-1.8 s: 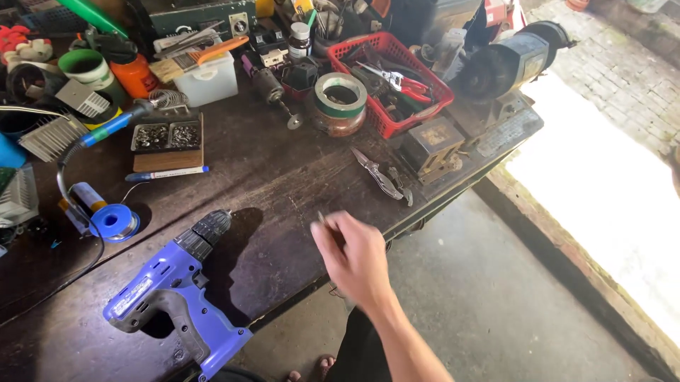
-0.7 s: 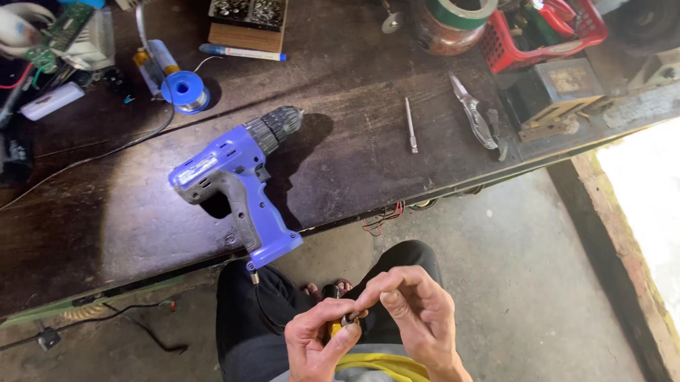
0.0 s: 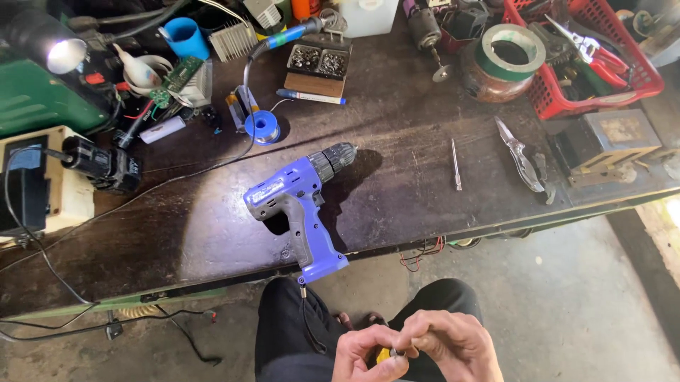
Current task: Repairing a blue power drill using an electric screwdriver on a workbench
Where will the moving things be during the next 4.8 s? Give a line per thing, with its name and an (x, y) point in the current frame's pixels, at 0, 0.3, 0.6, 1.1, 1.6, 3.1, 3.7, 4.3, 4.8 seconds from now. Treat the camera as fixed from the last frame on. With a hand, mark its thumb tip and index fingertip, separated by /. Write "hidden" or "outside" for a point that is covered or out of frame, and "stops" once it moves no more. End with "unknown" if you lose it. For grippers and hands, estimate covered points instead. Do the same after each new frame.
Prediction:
blue power drill: (297, 198) (297, 198) (297, 198) (313, 206) (334, 205) (315, 193) (313, 199) (320, 200) (320, 203)
black and yellow electric screwdriver: (387, 355) (385, 350) (388, 328) (422, 327) (412, 349) (431, 325) (384, 314) (377, 311) (406, 311)
left hand: (406, 355)/(409, 343) (395, 344)/(401, 328) (348, 284)/(360, 276) (329, 199)/(300, 190) (322, 207)/(309, 196) (329, 173)/(308, 175) (283, 164)/(267, 174) (290, 173)/(279, 186) (287, 171)/(284, 192)
right hand: (413, 330)/(410, 326) (398, 331)/(387, 319) (405, 355)/(402, 343) (439, 374)/(439, 332) outside/(443, 349) (438, 350)/(438, 330) (392, 362)/(403, 319) (387, 368)/(394, 318) (435, 363)/(431, 313)

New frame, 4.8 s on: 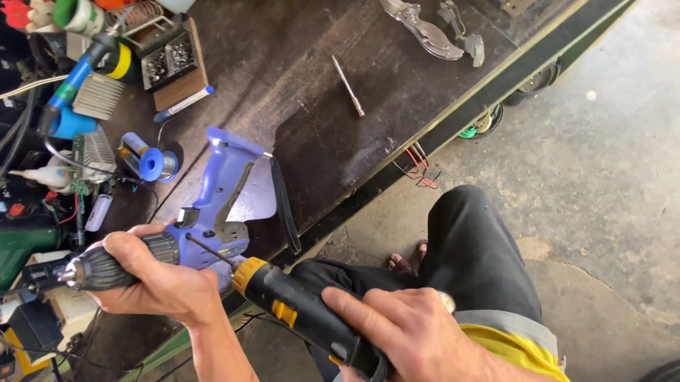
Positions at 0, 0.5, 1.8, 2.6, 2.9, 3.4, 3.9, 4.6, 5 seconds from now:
blue power drill: (197, 228) (208, 214) (198, 176) (195, 162) (192, 161) (190, 166) (187, 165) (186, 164) (188, 159)
black and yellow electric screwdriver: (295, 308) (316, 291) (303, 253) (295, 235) (298, 235) (309, 268) (289, 272) (290, 251) (274, 269)
left hand: (111, 234)/(133, 249) (136, 200)/(143, 214) (113, 158)/(100, 149) (102, 155)/(89, 142) (194, 185)/(104, 149) (228, 190)/(183, 161) (208, 184)/(136, 156) (203, 184)/(115, 151) (202, 183)/(114, 148)
right hand: (345, 347)/(331, 293) (350, 330)/(347, 268) (330, 289)/(331, 235) (322, 275)/(322, 225) (325, 274)/(325, 227) (331, 300)/(332, 259) (313, 308)/(317, 258) (309, 296)/(308, 253) (299, 310)/(297, 252)

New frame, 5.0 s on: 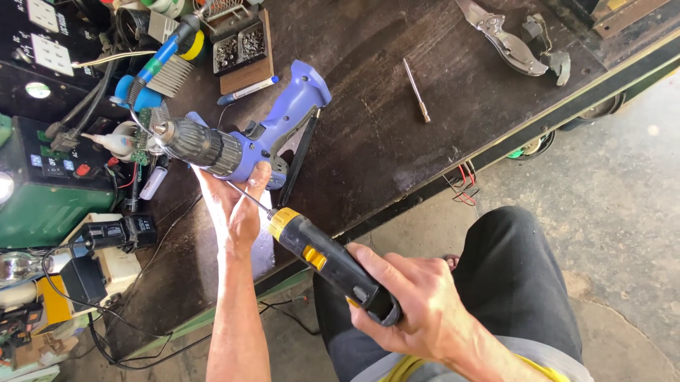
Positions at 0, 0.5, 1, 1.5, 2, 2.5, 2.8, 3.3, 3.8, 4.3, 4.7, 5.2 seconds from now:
black and yellow electric screwdriver: (329, 260) (329, 261) (332, 257) (332, 258) (335, 258) (336, 259) (337, 261) (338, 261) (363, 265) (349, 255) (350, 255) (344, 259)
left hand: (263, 168)/(190, 124) (262, 168)/(188, 125) (264, 168)/(203, 134) (264, 167)/(192, 128) (264, 167)/(207, 134) (264, 166)/(214, 135) (265, 166)/(210, 134) (265, 167)/(191, 125) (269, 163)/(249, 142) (263, 162)/(243, 143) (264, 161)/(247, 145) (269, 156)/(255, 146)
right hand: (349, 305)/(354, 247) (353, 302)/(365, 252) (355, 299)/(364, 246) (356, 299)/(368, 245) (358, 296)/(366, 247) (359, 299)/(372, 246) (361, 300)/(376, 246) (362, 302)/(374, 251) (379, 299)/(387, 257) (369, 287)/(375, 244) (364, 290)/(365, 250) (364, 292)/(370, 249)

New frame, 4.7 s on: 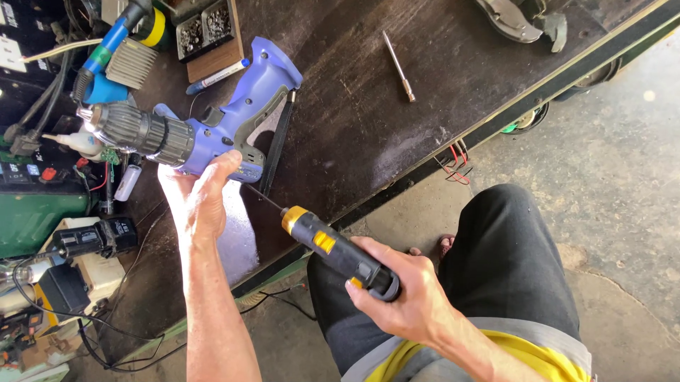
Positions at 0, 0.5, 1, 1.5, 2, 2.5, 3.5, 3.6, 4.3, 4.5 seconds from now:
black and yellow electric screwdriver: (335, 249) (329, 254) (331, 254) (333, 254) (334, 254) (336, 253) (354, 251) (357, 237) (341, 232) (346, 227)
left hand: (236, 153)/(216, 136) (241, 147)/(224, 137) (240, 148)/(226, 143) (241, 148)/(225, 141) (240, 148)/(224, 141) (241, 148)/(223, 140) (240, 149)/(222, 143) (240, 149)/(223, 138) (238, 152)/(168, 103) (242, 152)/(219, 128)
right hand: (351, 285)/(350, 244) (351, 287)/(355, 242) (352, 287)/(357, 243) (354, 287)/(359, 241) (355, 287)/(359, 242) (356, 287)/(361, 241) (367, 287)/(376, 240) (370, 276)/(379, 231) (365, 269)/(367, 222) (363, 268)/(368, 218)

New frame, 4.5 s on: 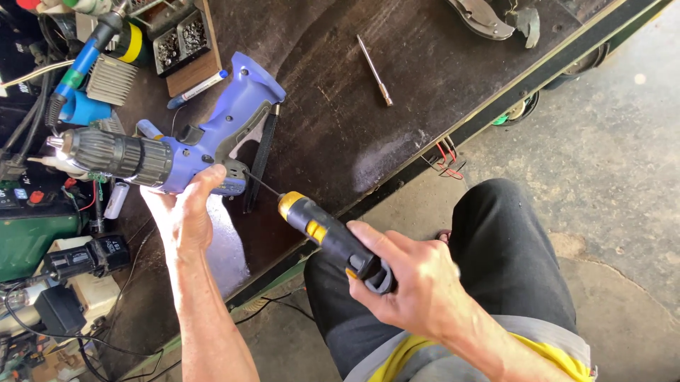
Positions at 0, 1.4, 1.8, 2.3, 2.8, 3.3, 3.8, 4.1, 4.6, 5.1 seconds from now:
black and yellow electric screwdriver: (329, 237) (330, 244) (331, 243) (334, 244) (335, 244) (337, 246) (338, 246) (360, 237) (355, 221) (337, 228)
left hand: (222, 166)/(197, 144) (221, 168)/(188, 144) (219, 172)/(166, 130) (226, 178)/(183, 141) (226, 177)/(170, 131) (227, 176)/(174, 134) (227, 176)/(164, 128) (232, 179)/(151, 131) (207, 173)/(171, 140) (179, 165)/(171, 147)
right hand: (349, 277)/(350, 227) (350, 281)/(356, 233) (352, 281)/(358, 233) (354, 282)/(358, 234) (355, 281)/(359, 235) (356, 282)/(360, 236) (357, 282)/(365, 235) (373, 276)/(381, 232) (369, 262)/(379, 220) (359, 268)/(367, 218)

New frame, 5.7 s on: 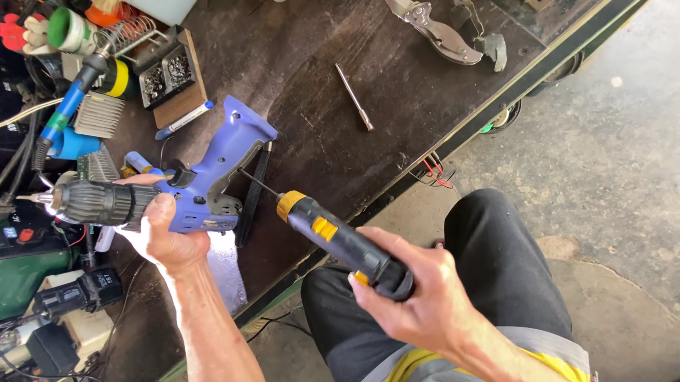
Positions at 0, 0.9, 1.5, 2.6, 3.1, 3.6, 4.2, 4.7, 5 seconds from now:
black and yellow electric screwdriver: (336, 238) (334, 244) (335, 246) (338, 249) (340, 249) (343, 252) (349, 227) (330, 245) (328, 247)
left hand: (168, 204)/(132, 178) (165, 202)/(152, 184) (165, 200)/(142, 182) (167, 201)/(150, 183) (168, 202)/(154, 183) (170, 203)/(151, 188) (173, 204)/(147, 188) (179, 206)/(151, 186) (178, 204)/(128, 182)
right hand: (358, 279)/(362, 232) (357, 287)/(358, 239) (357, 288)/(359, 238) (360, 289)/(361, 245) (361, 291)/(362, 247) (360, 298)/(368, 246) (361, 266)/(362, 232) (347, 289)/(355, 237) (349, 287)/(357, 237)

